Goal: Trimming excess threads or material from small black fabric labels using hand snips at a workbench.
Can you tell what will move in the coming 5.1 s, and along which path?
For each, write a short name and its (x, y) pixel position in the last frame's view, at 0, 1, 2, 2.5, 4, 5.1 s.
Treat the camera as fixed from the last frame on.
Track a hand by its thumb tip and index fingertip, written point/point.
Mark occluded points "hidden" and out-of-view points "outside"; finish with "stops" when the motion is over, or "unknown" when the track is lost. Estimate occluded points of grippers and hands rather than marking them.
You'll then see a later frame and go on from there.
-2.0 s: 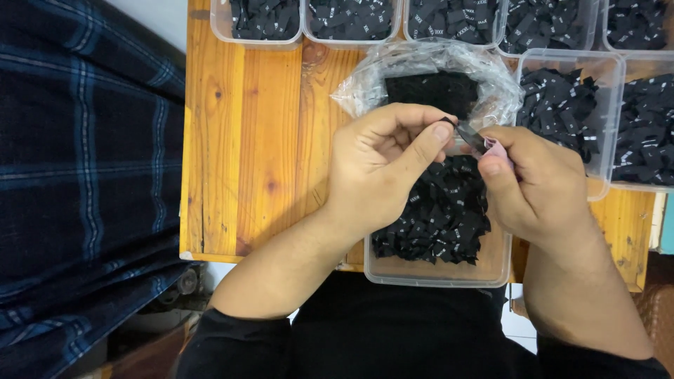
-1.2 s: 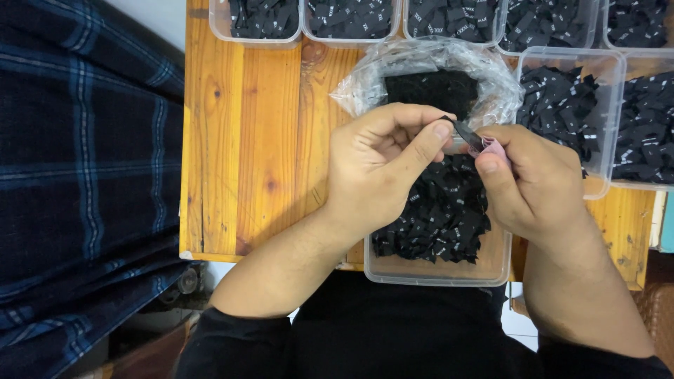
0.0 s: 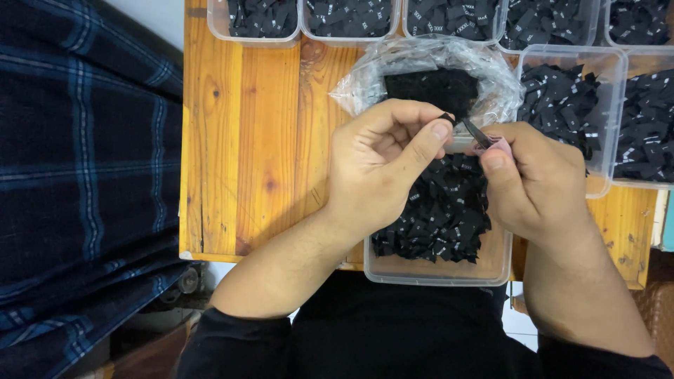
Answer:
pink-handled thread snips: (492, 144) (490, 152) (515, 121) (520, 116) (544, 111) (543, 114)
small black fabric label: (447, 118) (456, 132) (438, 119) (440, 111) hidden hidden
left hand: (445, 129)/(444, 123) (454, 139)/(457, 144) (422, 116)/(449, 100) (437, 125)/(447, 95) (471, 197)/(471, 204) (476, 190)/(468, 197)
right hand: (497, 149)/(477, 139) (487, 159)/(474, 141) (522, 126)/(500, 121) (524, 119)/(501, 111) (537, 125)/(529, 94) (542, 125)/(517, 96)

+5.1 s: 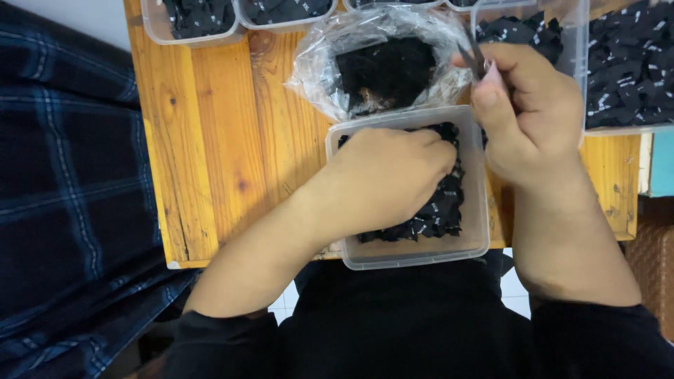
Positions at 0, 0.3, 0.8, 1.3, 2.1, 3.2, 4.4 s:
pink-handled thread snips: (488, 74) (464, 136) (477, 131) (479, 127) (478, 139) (486, 99) (453, 106)
small black fabric label: hidden (430, 143) (428, 137) (435, 132) (418, 130) (382, 101) (379, 78)
left hand: (436, 164)/(431, 172) (413, 155)/(410, 153) (406, 135)/(406, 144) (419, 140)/(412, 145) (409, 126)/(401, 131) (383, 99)/(368, 105) (385, 92)/(374, 70)
right hand: (486, 87)/(461, 59) (425, 174)/(428, 121) (441, 139)/(439, 134) (442, 133)/(443, 133) (437, 157)/(436, 131) (452, 110)/(437, 106) (453, 113)/(442, 111)

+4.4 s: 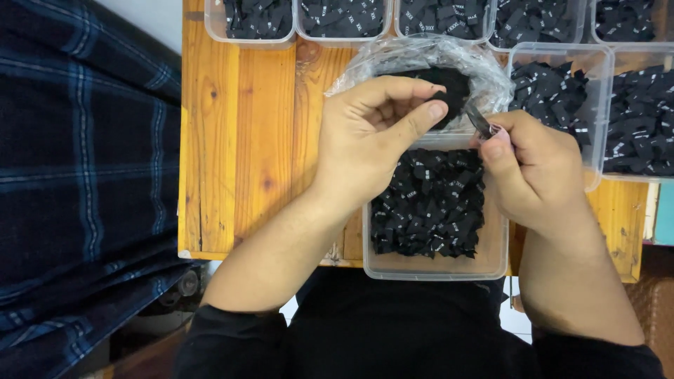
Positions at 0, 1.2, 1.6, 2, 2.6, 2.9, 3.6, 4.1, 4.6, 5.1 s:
small black fabric label: (439, 98) (454, 113) (455, 113) (455, 113) (453, 113) (451, 111) (457, 118) stops
left hand: (443, 111)/(436, 91) (453, 125)/(453, 112) (452, 125)/(452, 113) (452, 126)/(453, 113) (452, 126)/(453, 114) (451, 125)/(451, 111) (456, 130)/(458, 117) stops
right hand: (494, 139)/(480, 137) (489, 144)/(474, 153) stops

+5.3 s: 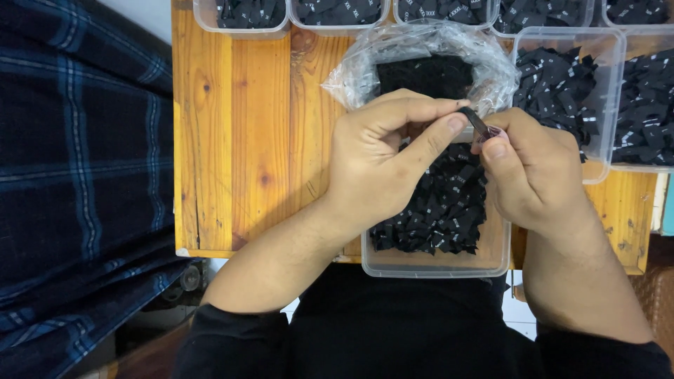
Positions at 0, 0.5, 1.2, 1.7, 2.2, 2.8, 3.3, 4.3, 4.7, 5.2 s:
pink-handled thread snips: (490, 135) (489, 134) (491, 134) (490, 135) (489, 135) (488, 136) (486, 137) (483, 136) (515, 119) (521, 116)
left hand: (462, 126)/(465, 109) (460, 124)/(462, 110) (459, 123)/(461, 110) (460, 123)/(462, 111) (460, 125)/(464, 113) (459, 127)/(463, 117) (463, 129)/(465, 123) (459, 128)/(462, 123) (452, 118)/(459, 99) (450, 115)/(459, 98)
right hand: (496, 137)/(478, 145) (496, 137)/(478, 147) (497, 138)/(479, 148) (496, 139)/(478, 147) (494, 140)/(478, 149) (495, 141)/(478, 148) (492, 142)/(475, 149) (488, 140)/(477, 148) (523, 123)/(498, 136) (526, 125)/(491, 112)

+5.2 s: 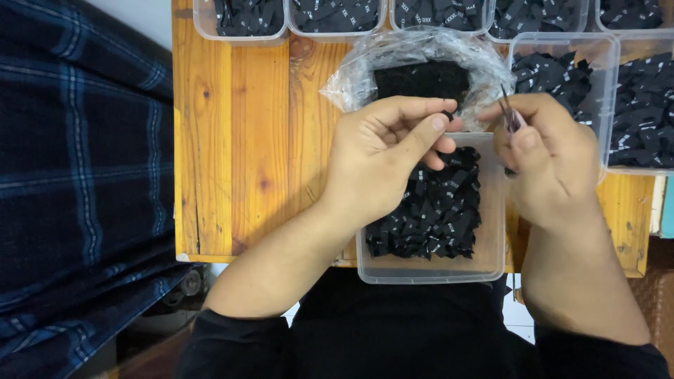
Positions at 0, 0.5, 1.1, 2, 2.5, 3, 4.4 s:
pink-handled thread snips: (514, 122) (492, 138) (488, 139) (489, 142) (491, 144) (509, 134) (526, 147)
small black fabric label: (448, 116) (447, 114) (452, 120) (455, 125) (457, 128) (455, 124) (475, 143)
left hand: (444, 121)/(453, 105) (442, 122)/(448, 112) (448, 129)/(453, 119) (452, 137)/(455, 125) (455, 140)/(458, 132) (449, 130)/(451, 114) (476, 151)/(481, 127)
right hand: (519, 131)/(485, 118) (488, 142)/(479, 135) (488, 143)/(477, 140) (490, 146)/(478, 143) (489, 149)/(478, 148) (507, 143)/(490, 131) (484, 144)/(488, 142)

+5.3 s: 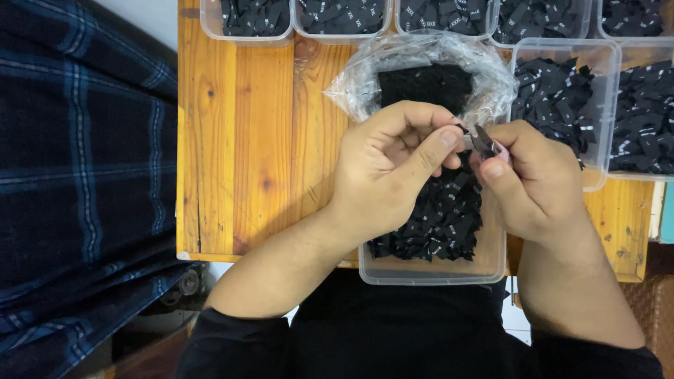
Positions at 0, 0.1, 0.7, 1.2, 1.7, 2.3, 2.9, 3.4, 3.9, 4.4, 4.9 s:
pink-handled thread snips: (493, 153) (493, 152) (489, 156) (489, 156) (489, 154) (522, 127) (538, 111) (534, 118) (537, 112) (542, 115) (540, 136)
small black fabric label: (462, 130) (463, 130) (468, 134) (469, 135) (468, 136) (450, 117) (411, 19) hidden hidden hidden hidden
left hand: (454, 137)/(456, 129) (454, 138)/(457, 130) (461, 145)/(464, 133) (463, 144)/(465, 138) (462, 143)/(463, 138) (435, 122)/(456, 100) (410, 32)/(415, 17) outside/(406, 11) (451, 183)/(455, 184) (450, 183)/(455, 193) (469, 130)/(468, 124)
right hand: (491, 159)/(479, 147) (491, 159)/(479, 148) (491, 163)/(473, 152) (492, 163)/(475, 160) (491, 158)/(476, 162) (527, 134)/(496, 133) (544, 121)/(514, 107) (516, 119)/(507, 105) (504, 104)/(513, 96) (509, 106)/(517, 98) (504, 133)/(503, 118)

